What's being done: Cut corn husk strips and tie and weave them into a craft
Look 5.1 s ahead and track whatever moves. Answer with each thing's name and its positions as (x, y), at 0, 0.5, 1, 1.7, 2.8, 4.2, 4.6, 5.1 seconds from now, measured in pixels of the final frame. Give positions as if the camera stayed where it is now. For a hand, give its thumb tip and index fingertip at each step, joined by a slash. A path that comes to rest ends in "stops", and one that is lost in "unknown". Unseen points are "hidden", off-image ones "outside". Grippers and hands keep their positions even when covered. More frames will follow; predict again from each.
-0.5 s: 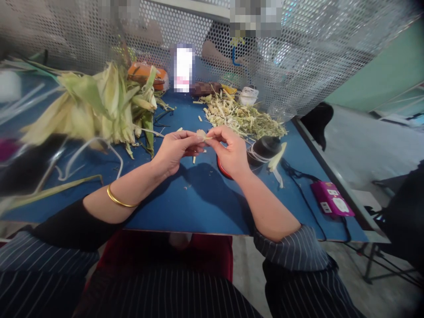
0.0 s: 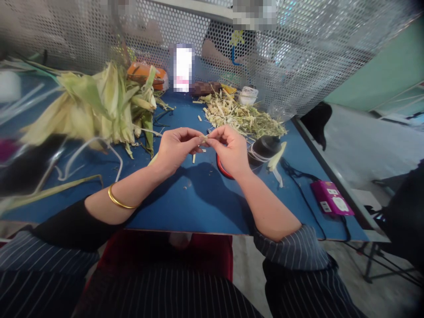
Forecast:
red and yellow scissors: (221, 170) (221, 170) (221, 170) (221, 170) (223, 154) (216, 158) (219, 157) (217, 154)
small folded corn husk piece: (204, 139) (205, 138) (203, 139) (204, 141) (198, 135) (190, 124) (192, 125) (191, 129)
left hand: (206, 138)/(205, 138) (206, 138)/(206, 139) (203, 140)/(205, 142) (205, 138)/(205, 139) (199, 131)/(197, 135) (190, 124)/(188, 124) stops
right hand: (208, 140)/(209, 138) (208, 139)/(209, 133) (204, 142)/(204, 140) (205, 144)/(205, 146) (231, 165)/(234, 157) (209, 166)/(214, 145) (214, 162)/(213, 147) (216, 156)/(215, 144)

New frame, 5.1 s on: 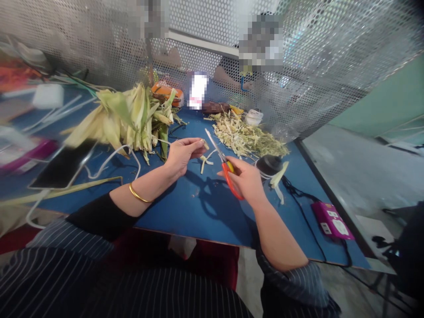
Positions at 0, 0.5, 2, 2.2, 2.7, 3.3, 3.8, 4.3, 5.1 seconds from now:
red and yellow scissors: (225, 168) (229, 169) (229, 173) (229, 173) (228, 171) (244, 157) (240, 161) (240, 162) (235, 165)
small folded corn husk piece: (204, 144) (202, 144) (222, 168) (222, 166) (215, 154) (220, 136) (223, 136) (224, 138) (225, 143)
left hand: (205, 141)/(204, 142) (202, 139)/(199, 141) (222, 169)/(223, 168) (221, 166)/(221, 165) (214, 154)/(213, 154) (220, 133)/(219, 135) (222, 133)/(222, 134) (224, 135)/(223, 136) (226, 138)/(225, 138)
right hand: (224, 169)/(224, 159) (231, 172)/(235, 166) (224, 169)/(223, 172) (227, 166)/(225, 168) (233, 181)/(236, 168) (238, 160)/(237, 154) (231, 163)/(232, 159) (231, 161)/(231, 160) (233, 168)/(239, 161)

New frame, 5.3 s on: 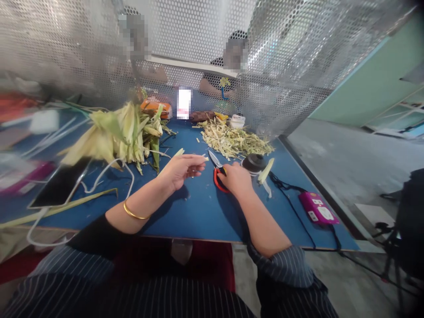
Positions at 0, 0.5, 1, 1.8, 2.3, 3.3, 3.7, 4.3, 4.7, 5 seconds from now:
red and yellow scissors: (218, 170) (212, 176) stops
small folded corn husk piece: (205, 159) (197, 164) (200, 166) (209, 159) (204, 163) (202, 162) (202, 164) (201, 162) (203, 162) (199, 168)
tied corn husk strips: (196, 160) (196, 160) (196, 160) (196, 160) (194, 165) (191, 167) (188, 170) (186, 168) (188, 169) (188, 172)
left hand: (205, 159)/(204, 160) (201, 166)/(200, 166) (200, 164)/(200, 166) (195, 162)/(192, 162) (195, 162)/(196, 164) (199, 161)/(203, 162) (201, 164)/(204, 161) (201, 165)/(202, 164) (201, 163)/(201, 166) (202, 162)/(203, 169)
right hand: (221, 173)/(225, 171) (197, 162)/(197, 165) (201, 162)/(202, 167) (210, 158)/(210, 162) (203, 162)/(204, 164) (205, 161)/(204, 164) (205, 162)/(205, 164) (204, 162)/(204, 164) (207, 162)/(207, 162) (203, 168)/(204, 169)

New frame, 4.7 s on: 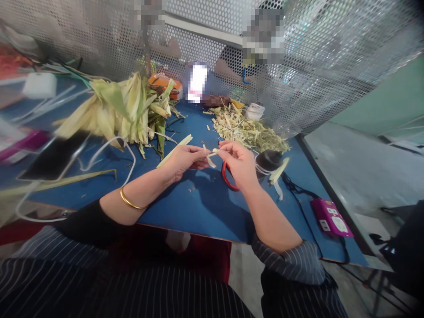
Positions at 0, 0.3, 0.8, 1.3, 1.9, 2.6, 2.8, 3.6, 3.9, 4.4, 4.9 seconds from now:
small folded corn husk piece: (215, 152) (209, 158) (211, 161) (211, 157) (212, 149) (213, 160) (211, 162) (216, 161) stops
tied corn husk strips: (209, 158) (208, 162) (213, 164) (212, 161) (207, 152) (210, 163) (208, 165) (216, 166) (219, 170) (220, 162) (216, 163)
left hand: (212, 152)/(211, 156) (214, 151)/(213, 160) (217, 159)/(217, 161) (213, 157)/(213, 158) (210, 149)/(209, 150) (215, 160)/(217, 163) (215, 166)/(215, 169) (217, 168)/(217, 169) (217, 168)/(215, 172) (220, 162)/(221, 161) (219, 162)/(218, 161)
right hand: (219, 151)/(219, 153) (214, 158)/(215, 160) (213, 160)/(216, 162) (216, 154)/(215, 154) (234, 182)/(233, 181) (217, 163)/(214, 166) (215, 164)/(215, 166) (218, 160)/(218, 153) (216, 164)/(214, 158) (223, 157)/(222, 160) (220, 158)/(218, 160)

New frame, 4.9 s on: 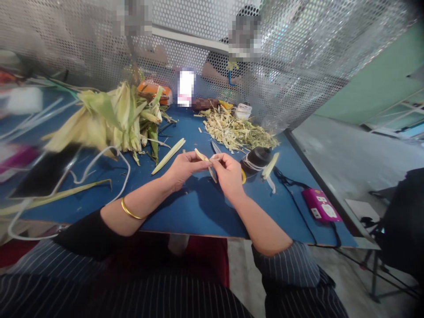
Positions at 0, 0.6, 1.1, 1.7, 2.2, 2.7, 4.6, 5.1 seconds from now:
red and yellow scissors: (217, 149) (217, 149) (217, 149) (217, 149) (222, 164) (211, 165) stops
small folded corn husk piece: (211, 160) (208, 161) (207, 163) (207, 165) (206, 154) (203, 151) (205, 155) (208, 161)
tied corn husk strips: (207, 164) (202, 163) (203, 164) (204, 167) (200, 159) (197, 157) (198, 159) (202, 165)
left hand: (211, 163)/(210, 162) (208, 161)/(204, 162) (209, 163)/(205, 163) (210, 165)/(207, 167) (205, 156)/(202, 159) (202, 154)/(200, 156) (204, 157)/(202, 160) (208, 164)/(208, 166)
right hand: (212, 159)/(211, 161) (210, 161)/(209, 158) (213, 163)/(206, 162) (213, 164)/(209, 166) (228, 174)/(233, 171) (219, 176)/(219, 175) unknown

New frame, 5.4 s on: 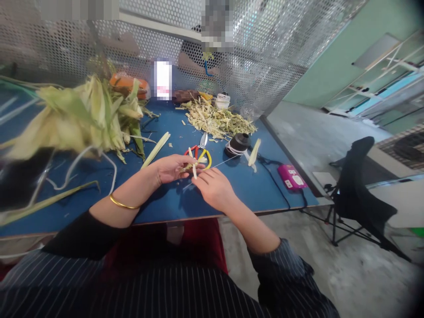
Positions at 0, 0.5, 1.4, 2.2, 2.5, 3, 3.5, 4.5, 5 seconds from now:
red and yellow scissors: (201, 152) (201, 152) (201, 152) (231, 178) (239, 190) (232, 175) (218, 166) (216, 175) (216, 175)
small folded corn husk piece: (198, 164) (198, 163) (193, 149) (190, 149) (191, 149) (191, 149) (189, 143) stops
tied corn husk strips: (192, 165) (193, 166) (186, 154) (184, 153) stops
thin white thread: (219, 164) (214, 162) (206, 151) (207, 152) (207, 151) (205, 151) (180, 170) (180, 175) (180, 178)
left hand: (199, 162)/(202, 164) (197, 164)/(199, 164) (189, 151)/(189, 153) (188, 151)/(186, 153) (188, 151)/(187, 153) (188, 151)/(186, 152) (187, 147)/(185, 148) (190, 147)/(189, 150) (190, 147)/(190, 150)
right hand: (197, 183)/(193, 183) (191, 193)/(184, 189) (218, 151)/(217, 150) (233, 189)/(232, 174) (237, 189)/(228, 186) (233, 163)/(223, 173) (218, 170)/(223, 162) (194, 149)/(191, 140) (197, 146)/(195, 149)

